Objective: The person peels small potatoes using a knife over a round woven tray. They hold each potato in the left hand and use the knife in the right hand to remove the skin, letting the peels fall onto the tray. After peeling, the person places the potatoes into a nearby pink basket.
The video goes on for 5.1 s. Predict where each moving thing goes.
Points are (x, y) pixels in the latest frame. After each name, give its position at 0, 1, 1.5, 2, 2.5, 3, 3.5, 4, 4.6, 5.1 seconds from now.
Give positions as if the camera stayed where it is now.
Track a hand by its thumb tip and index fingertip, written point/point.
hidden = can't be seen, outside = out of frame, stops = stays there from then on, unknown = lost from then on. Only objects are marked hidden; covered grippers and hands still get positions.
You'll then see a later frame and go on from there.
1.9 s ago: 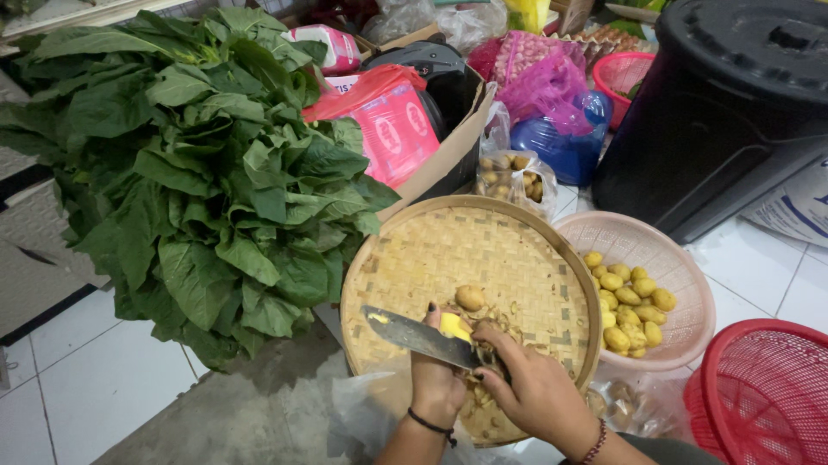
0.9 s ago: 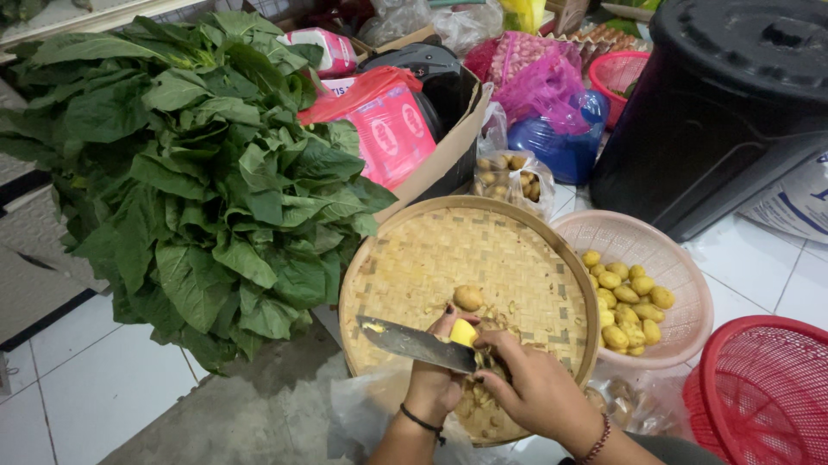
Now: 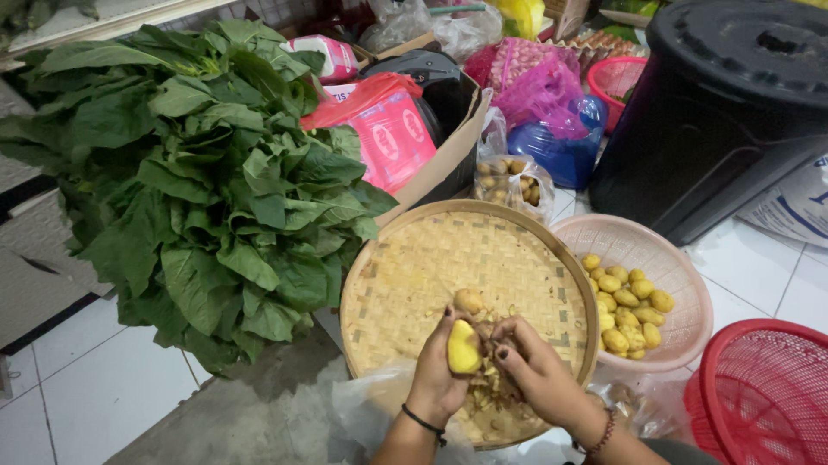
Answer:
large kitchen knife: hidden (446, 342) (435, 357) (435, 355) (440, 349) stops
partly peeled yellow potato: (463, 347) (461, 331) (451, 335) (455, 335) (466, 346) (464, 346) (464, 348) (464, 350) (464, 354) (465, 357)
left hand: (446, 312)/(468, 321) (433, 310)/(463, 314) (430, 307)/(456, 306) (437, 311)/(462, 309) (453, 317)/(478, 315) (453, 322)/(464, 321) (456, 320)/(469, 323) (458, 322)/(469, 325) (457, 328)/(464, 327) (453, 331)/(468, 334)
right hand: (497, 350)/(493, 336) (480, 370)/(484, 340) (470, 383)/(472, 345) (472, 381)/(474, 340) (474, 373)/(480, 343) (473, 377)/(478, 342) (477, 378)/(477, 336) stops

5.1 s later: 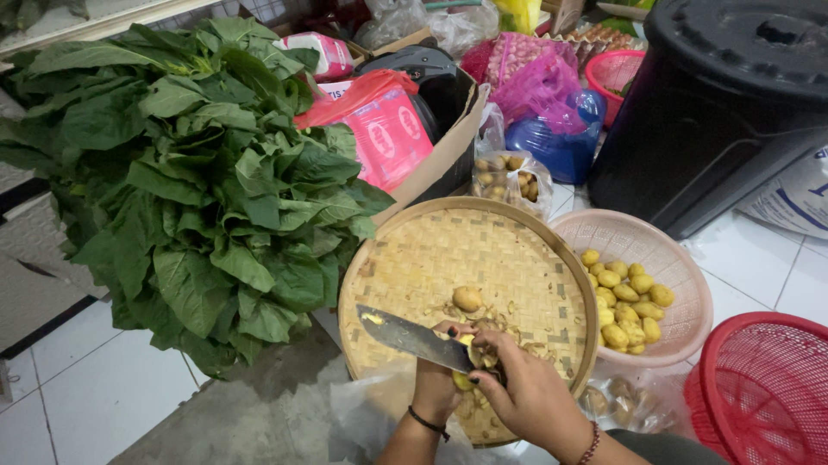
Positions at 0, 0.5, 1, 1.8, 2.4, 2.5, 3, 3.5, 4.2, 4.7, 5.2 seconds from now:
large kitchen knife: (439, 347) (483, 306) (432, 361) (440, 342) (435, 362) stops
partly peeled yellow potato: (464, 357) (459, 353) (446, 336) (461, 344) (452, 337) (453, 338) (457, 336) (459, 338) stops
left hand: (452, 331)/(468, 333) (443, 323)/(462, 324) (424, 311)/(443, 317) (445, 317)/(463, 322) (437, 319)/(453, 314) (435, 317)/(452, 313) (446, 318)/(458, 320) (451, 320)/(465, 324) stops
right hand: (475, 377)/(483, 337) (517, 342)/(508, 318) (469, 384)/(470, 343) (475, 371)/(480, 330) (475, 384)/(471, 335) (471, 381)/(470, 337) (473, 380)/(474, 344) (477, 383)/(477, 345) stops

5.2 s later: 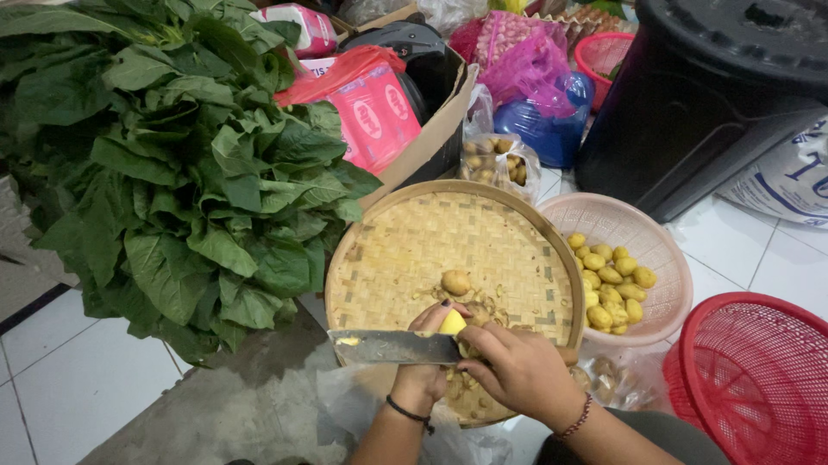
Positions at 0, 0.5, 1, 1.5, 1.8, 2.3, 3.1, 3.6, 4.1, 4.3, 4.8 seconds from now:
large kitchen knife: (423, 349) (478, 297) (425, 345) (455, 316) (456, 317) (426, 337) (426, 331) (431, 328) (426, 332) (421, 342) (428, 336)
partly peeled yellow potato: (452, 325) (455, 334) (425, 315) (425, 320) (430, 321) (439, 316) (444, 318) (447, 316) (450, 318) (445, 323) (453, 324)
left hand: (443, 305)/(459, 313) (444, 299)/(467, 305) (396, 294)/(427, 297) (403, 291)/(424, 284) (402, 296)/(428, 294) (417, 298)/(429, 309) (424, 304)/(440, 306) (429, 304)/(444, 301) (432, 303)/(450, 294) (427, 298)/(447, 291) (438, 307)/(454, 299)
right hand: (462, 369)/(467, 336) (502, 327)/(495, 317) (464, 367)/(451, 323) (497, 332)/(486, 303) (484, 337)/(481, 298) (457, 364)/(460, 325) (461, 359)/(467, 324) (468, 357)/(467, 315) (464, 360)/(468, 333) stops

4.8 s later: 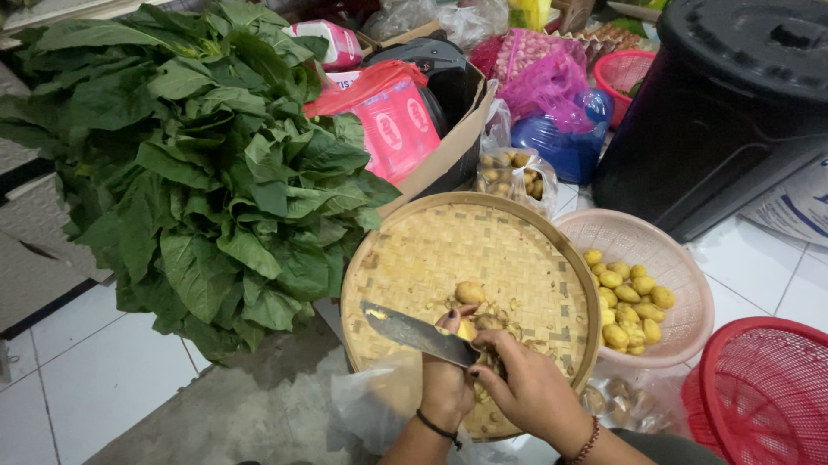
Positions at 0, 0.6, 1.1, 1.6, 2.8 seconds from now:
large kitchen knife: (441, 344) (440, 341) (441, 340) (442, 334) (467, 315)
partly peeled yellow potato: (466, 333) (462, 332) (460, 332) (466, 334) (478, 361)
left hand: (452, 315)/(468, 309) (445, 317)/(457, 317) (447, 321)/(450, 316) (454, 324)/(459, 320) (467, 336)/(474, 335)
right hand: (474, 372)/(479, 341) (473, 368)/(475, 340) (473, 371)/(470, 336) (479, 364)/(482, 327) (494, 346)/(491, 328)

